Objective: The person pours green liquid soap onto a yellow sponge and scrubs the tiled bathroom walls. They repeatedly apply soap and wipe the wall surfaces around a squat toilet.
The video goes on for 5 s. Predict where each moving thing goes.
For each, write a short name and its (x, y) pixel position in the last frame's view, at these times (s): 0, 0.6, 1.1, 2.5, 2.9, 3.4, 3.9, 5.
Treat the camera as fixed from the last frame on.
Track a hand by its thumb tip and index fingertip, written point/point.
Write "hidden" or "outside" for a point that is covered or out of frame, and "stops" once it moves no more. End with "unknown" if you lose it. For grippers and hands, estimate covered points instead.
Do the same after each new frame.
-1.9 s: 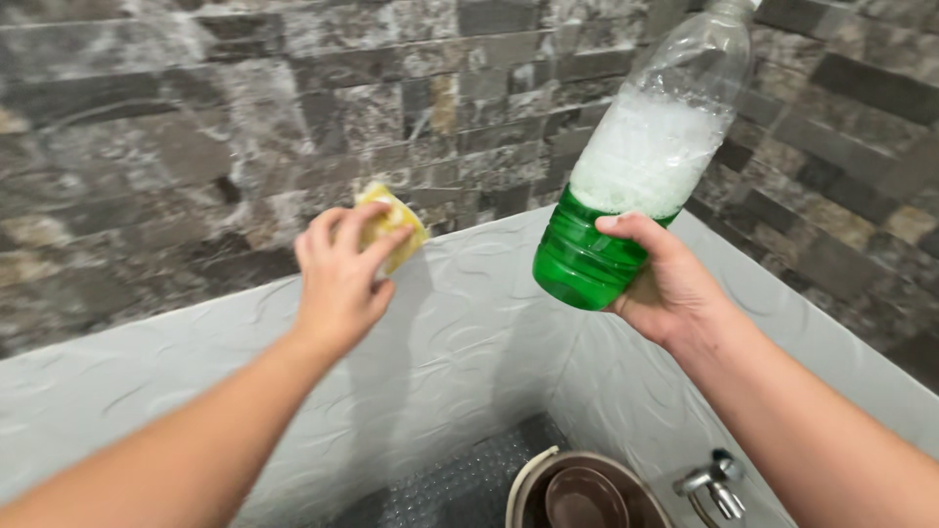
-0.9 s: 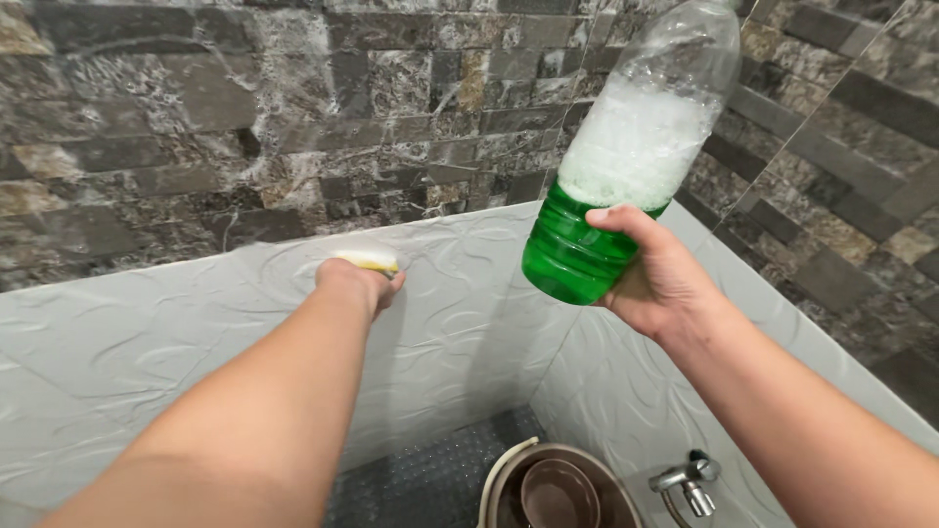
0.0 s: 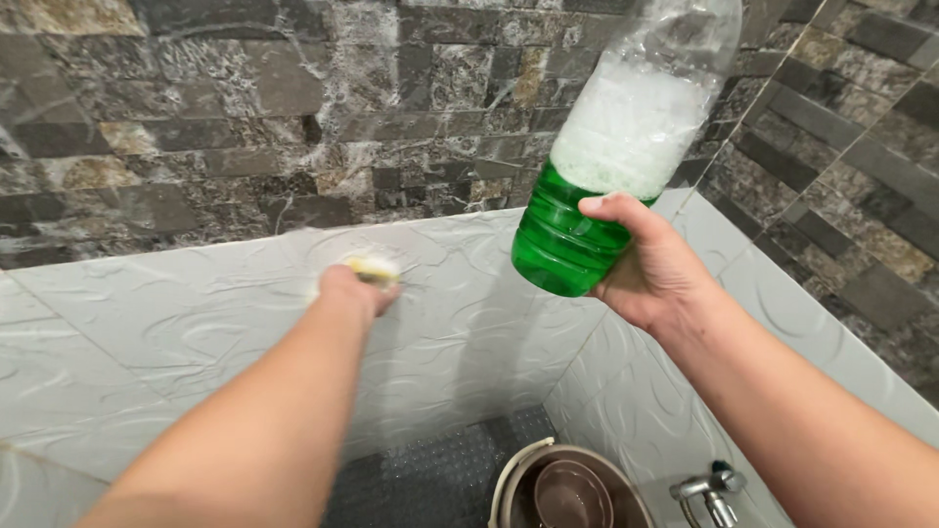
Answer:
yellow sponge: (370, 273) (163, 318) (295, 314) (481, 266) (562, 230) (440, 283) (592, 194) (682, 177)
clear bottle of green liquid soap: (628, 145) (600, 141) (626, 146) (826, 152) (874, 153) (867, 159) (906, 173) outside
left hand: (345, 274)/(361, 262) (216, 330)/(238, 317) (283, 310)/(303, 300) (454, 270)/(473, 265) (538, 237)/(556, 224) (422, 284)/(436, 276) (569, 196)/(578, 194) (655, 185)/(665, 181)
right hand: (590, 204)/(574, 193) (569, 188)/(550, 178) (596, 187)/(574, 179) (792, 186)/(756, 179) (845, 185)/(798, 176) (837, 190)/(803, 188) (870, 203)/(825, 196) outside/(933, 204)

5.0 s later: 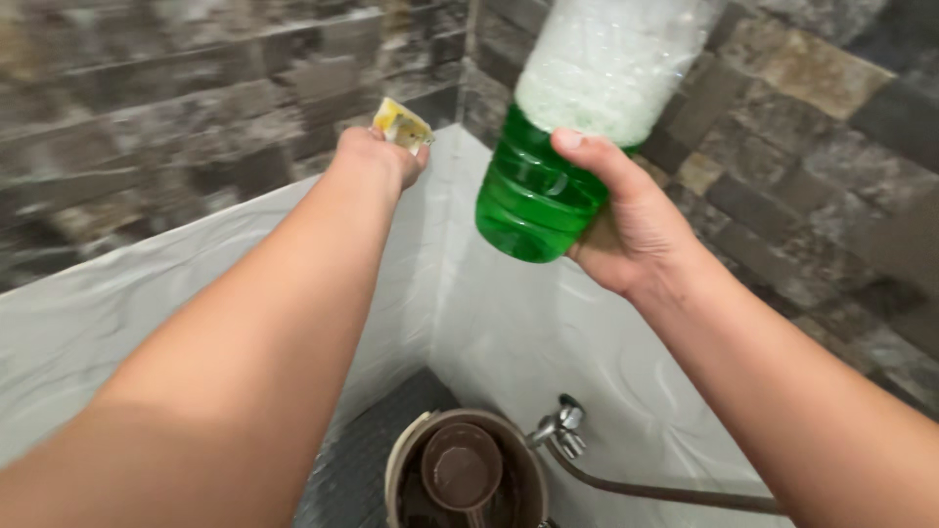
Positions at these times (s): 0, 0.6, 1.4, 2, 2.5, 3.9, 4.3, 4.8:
yellow sponge: (401, 126) (391, 212) (199, 303) outside outside outside hidden hidden
clear bottle of green liquid soap: (593, 91) (600, 107) (402, 91) (336, 112) (357, 80) outside outside outside
left hand: (373, 143)/(387, 134) (370, 218)/(380, 212) (168, 312)/(173, 311) (29, 180)/outside outside outside unknown
right hand: (568, 139)/(541, 129) (579, 152)/(560, 125) (376, 154)/(369, 117) (307, 186)/(297, 146) (318, 167)/(304, 134) outside outside outside

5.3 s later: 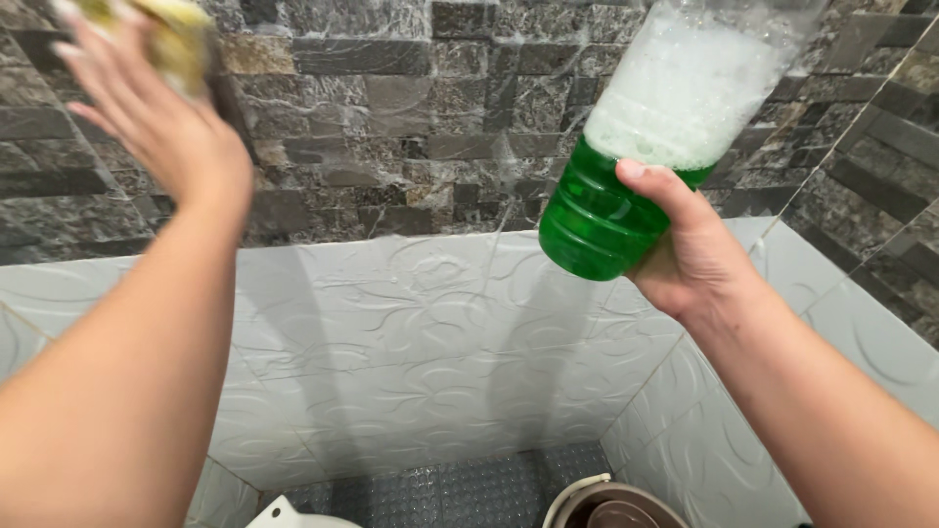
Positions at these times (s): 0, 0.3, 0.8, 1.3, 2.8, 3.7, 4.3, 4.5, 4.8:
yellow sponge: (159, 40) (244, 2) (125, 84) hidden outside (73, 218) (164, 203) (249, 141) (290, 170)
clear bottle of green liquid soap: (668, 120) (646, 117) (594, 119) (587, 113) (543, 100) (537, 107) (611, 103) (619, 107) (636, 114)
left hand: (190, 94)/(137, 25) (223, 37)/outside (156, 146)/(108, 81) (159, 13)/outside outside (140, 205)/(62, 224) (228, 195)/(149, 205) (316, 179)/(232, 143) (342, 212)/(263, 159)
right hand: (631, 169)/(613, 158) (608, 165)/(590, 147) (559, 169)/(545, 149) (549, 165)/(536, 144) (507, 160)/(499, 134) (504, 165)/(495, 143) (567, 160)/(555, 135) (579, 158)/(565, 134) (592, 164)/(578, 141)

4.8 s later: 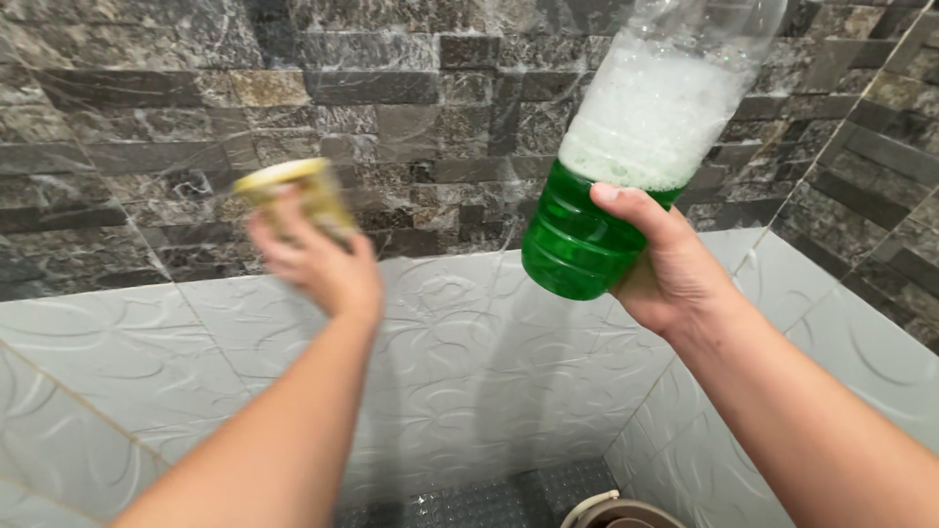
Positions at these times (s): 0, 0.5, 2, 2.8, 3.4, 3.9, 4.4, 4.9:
yellow sponge: (298, 202) (278, 125) (367, 141) (469, 176) (501, 239) (602, 161) (618, 194) (595, 226)
clear bottle of green liquid soap: (643, 142) (661, 142) (693, 152) (744, 165) (790, 179) (843, 182) (885, 184) (914, 185)
left hand: (349, 241)/(272, 192) (332, 176)/(272, 119) (361, 185)/(372, 141) (456, 213)/(492, 174) (487, 268)/(513, 255) (579, 194)/(617, 168) (597, 224)/(628, 210) (571, 246)/(601, 242)
right hand: (604, 190)/(586, 168) (620, 192)/(599, 169) (653, 203)/(635, 177) (701, 207)/(678, 190) (741, 225)/(715, 202) (789, 226)/(763, 202) (828, 229)/(795, 208) (854, 227)/(821, 209)

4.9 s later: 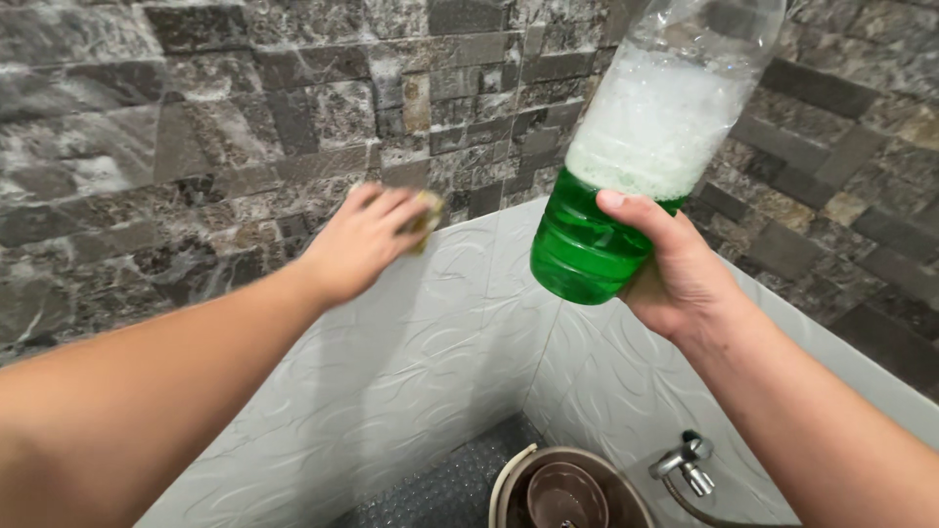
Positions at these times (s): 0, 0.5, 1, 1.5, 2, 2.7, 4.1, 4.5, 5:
yellow sponge: (411, 219) (499, 142) (421, 294) (557, 140) (560, 176) (587, 159) (388, 354) (392, 378) (365, 468)
clear bottle of green liquid soap: (650, 151) (706, 157) (710, 171) (738, 169) (785, 178) (789, 186) (572, 320) (589, 507) outside
left hand: (390, 245)/(421, 234) (482, 178)/(512, 161) (411, 314)/(427, 300) (535, 170)/(558, 153) (540, 210)/(561, 194) (564, 186)/(586, 169) (381, 345)/(397, 340) (356, 387)/(400, 353) (319, 484)/(369, 431)
right hand: (611, 198)/(591, 180) (663, 204)/(639, 186) (669, 212)/(647, 192) (701, 208)/(677, 190) (747, 219)/(716, 199) (754, 224)/(725, 202) (575, 361)/(553, 339) (576, 485)/(558, 502) (595, 523)/outside

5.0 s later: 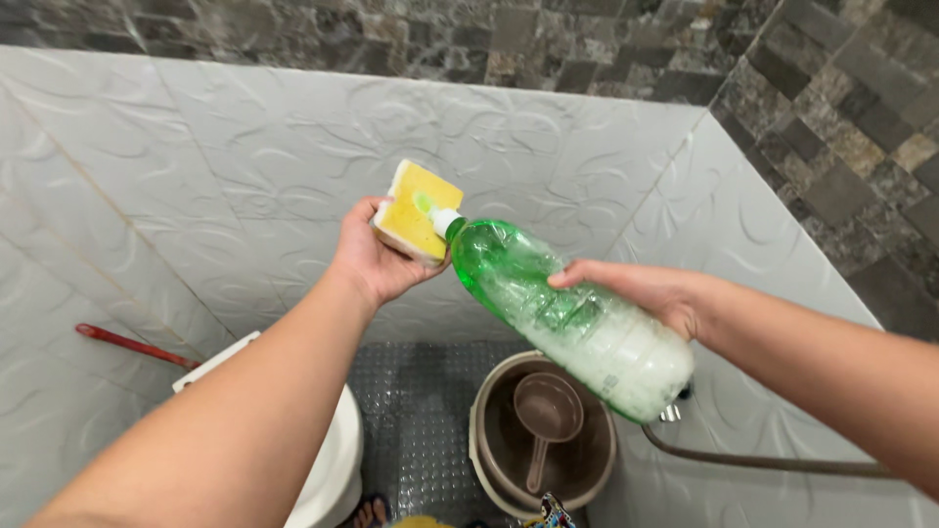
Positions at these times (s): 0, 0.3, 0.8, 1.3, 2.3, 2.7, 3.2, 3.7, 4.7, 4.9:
yellow sponge: (418, 211) (378, 188) (298, 209) (361, 184) (377, 197) (485, 169) (363, 190) (410, 179) (386, 212) (374, 227)
clear bottle of green liquid soap: (569, 315) (503, 284) (479, 181) (542, 146) (569, 126) (587, 131) (602, 119) (581, 100) (562, 102) (560, 107)
left hand: (387, 198)/(428, 194) (342, 182)/(387, 172) (264, 192)/(292, 193) (353, 180)/(368, 177) (347, 186)/(368, 190) (446, 159)/(470, 166) (320, 166)/(343, 179) (377, 168)/(395, 174) (347, 205)/(380, 209) (341, 214)/(363, 216)
right hand: (555, 281)/(543, 317) (512, 263)/(485, 293) (498, 163)/(456, 182) (553, 124)/(521, 145) (587, 95)/(551, 117) (609, 98)/(568, 125) (629, 86)/(583, 112) (609, 59)/(564, 79) (590, 67)/(555, 85) (589, 73)/(559, 88)

